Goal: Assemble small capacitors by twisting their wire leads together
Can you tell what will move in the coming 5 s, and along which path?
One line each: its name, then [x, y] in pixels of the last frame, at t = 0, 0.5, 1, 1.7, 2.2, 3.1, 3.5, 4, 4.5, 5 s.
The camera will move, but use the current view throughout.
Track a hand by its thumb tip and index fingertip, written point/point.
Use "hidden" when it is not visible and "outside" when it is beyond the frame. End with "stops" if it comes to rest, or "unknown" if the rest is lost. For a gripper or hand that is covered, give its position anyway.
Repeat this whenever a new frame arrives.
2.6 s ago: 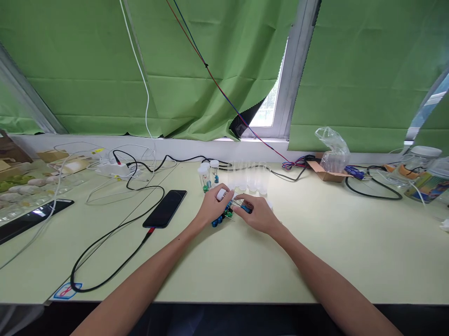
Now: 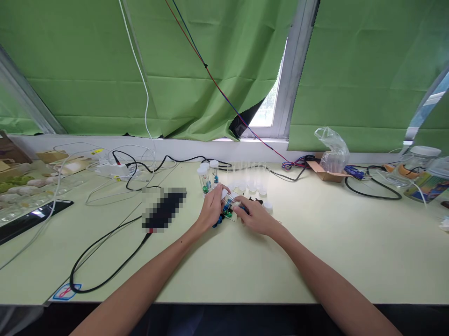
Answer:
clear vial with blue components: [236, 203] [233, 202] [233, 202] [238, 204] [242, 200] [206, 187] stops
white vial cap: hidden [227, 194] [227, 194] [231, 194] [237, 191] [209, 176] stops
right hand: [234, 206]/[231, 207] [235, 206]/[236, 214] [235, 206]/[236, 215] [233, 207]/[235, 210] [236, 202]/[239, 203] [232, 208]/[236, 195] [235, 205]/[236, 198] [235, 205]/[235, 201] stops

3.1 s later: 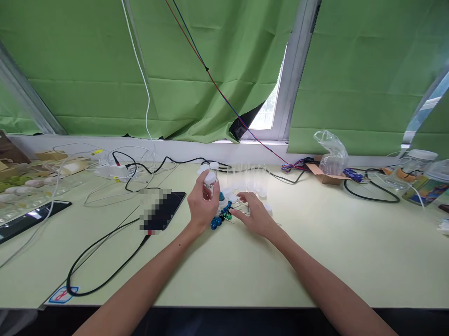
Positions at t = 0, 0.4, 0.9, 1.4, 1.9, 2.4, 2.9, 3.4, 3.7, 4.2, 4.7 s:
left hand: [218, 184]/[210, 173] [214, 182]/[206, 171] [215, 184]/[211, 174] [213, 184]/[208, 176] [211, 185]/[209, 176] [208, 186]/[209, 178] [226, 191]/[224, 185] [250, 217]/[247, 223] [253, 223]/[245, 233] [257, 227]/[246, 234] [257, 237]/[256, 240]
right hand: [232, 210]/[236, 197] [235, 207]/[236, 200] [235, 207]/[235, 203] [235, 208]/[235, 205] [234, 208]/[235, 207] [236, 206]/[236, 206] [244, 199]/[243, 200] [266, 188]/[261, 186] [266, 188]/[262, 181] [258, 195]/[254, 193] [249, 201]/[246, 197]

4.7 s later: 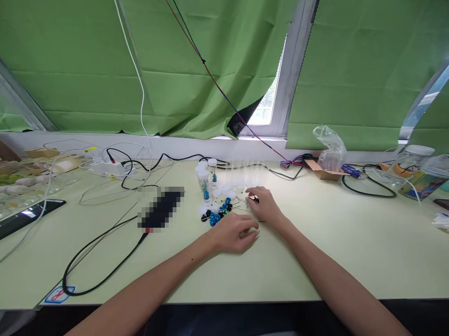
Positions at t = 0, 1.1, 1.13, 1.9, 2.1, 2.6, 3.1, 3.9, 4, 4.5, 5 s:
green component with wire lead: hidden [229, 213] [229, 213] [240, 196] [239, 198] [238, 200] [238, 198] [234, 193] [235, 193] [244, 203] [243, 204]
left hand: [256, 233]/[255, 236] [264, 244]/[255, 251] [264, 244]/[255, 250] [239, 202]/[240, 196] [242, 202]/[242, 198] [242, 201]/[242, 200] [240, 200]/[240, 199] [238, 196]/[235, 197] [239, 197]/[235, 198] [247, 207]/[243, 209] [247, 207]/[242, 209]
right hand: [248, 198]/[244, 194] [233, 215]/[229, 214] [233, 215]/[230, 214] [242, 191]/[244, 198] [240, 193]/[243, 200] [239, 194]/[243, 200] [241, 191]/[244, 199] [255, 192]/[253, 194] [256, 192]/[254, 194] [252, 198]/[249, 200] [249, 205]/[247, 204]

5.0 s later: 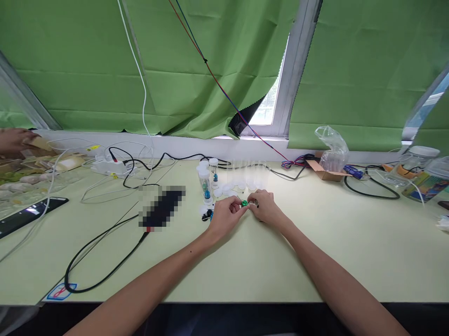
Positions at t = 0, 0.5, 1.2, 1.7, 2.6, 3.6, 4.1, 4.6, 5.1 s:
green component with wire lead: [244, 203] [242, 201] [237, 197] [236, 198] [239, 200] [242, 205] [243, 206] [247, 208] [248, 208]
left hand: [248, 207]/[243, 209] [246, 203]/[241, 206] [238, 200]/[237, 199] [237, 201]/[236, 201] [238, 202]/[238, 204] [241, 207]/[242, 209] [241, 209]/[242, 211] [248, 211]/[248, 211] [252, 211]/[250, 211]
right hand: [250, 205]/[248, 204] [251, 204]/[250, 206] [249, 191]/[252, 193] [252, 186]/[255, 189] [251, 188]/[255, 190] [250, 191]/[252, 191] [251, 192]/[251, 192] [250, 187]/[253, 192] [251, 185]/[253, 193]

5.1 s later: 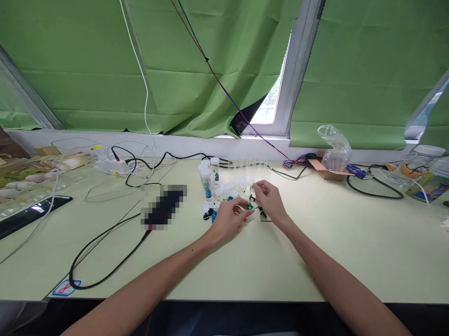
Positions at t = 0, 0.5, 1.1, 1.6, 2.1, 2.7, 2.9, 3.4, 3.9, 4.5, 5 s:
green component with wire lead: [250, 207] [250, 207] [238, 193] [237, 190] [264, 219] [261, 216] [261, 217] [260, 217] [259, 216] [259, 215] [253, 209]
left hand: [254, 210]/[251, 210] [256, 211]/[255, 207] [244, 196]/[241, 195] [242, 194]/[240, 191] [266, 225]/[267, 219] [261, 221]/[262, 216] [261, 221]/[262, 217] [262, 221]/[263, 216] [261, 221]/[262, 217] [261, 221]/[262, 216] [255, 213]/[255, 208]
right hand: [253, 184]/[255, 192] [256, 181]/[255, 191] [255, 186]/[256, 192] [249, 196]/[243, 193] [233, 204]/[226, 195] [226, 203]/[217, 196] [227, 202]/[218, 198] [227, 202]/[220, 200] [225, 194]/[221, 196] [223, 194]/[222, 197] [226, 191]/[226, 194]

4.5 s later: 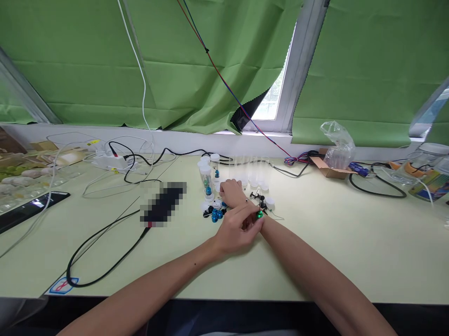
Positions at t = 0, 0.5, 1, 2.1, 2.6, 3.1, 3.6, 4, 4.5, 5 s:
green component with wire lead: [260, 214] [254, 207] [243, 197] [244, 197] [245, 197] [246, 198] [247, 201] stops
thin wire piece with dark tip: hidden hidden [241, 181] [241, 186] [243, 187] [246, 187] [247, 190] [246, 191] hidden hidden
left hand: [262, 220]/[263, 215] [256, 212]/[256, 207] [245, 199]/[245, 197] [249, 197]/[249, 197] [251, 200]/[251, 198] [253, 201]/[253, 203] [253, 204]/[253, 208] stops
right hand: [223, 192]/[221, 194] [226, 188]/[226, 192] [247, 183]/[248, 186] [249, 190]/[251, 199] [249, 190]/[252, 199] [249, 191]/[252, 200] [249, 192]/[254, 201] [250, 192]/[256, 200] [249, 195]/[257, 204] [248, 195]/[255, 204]

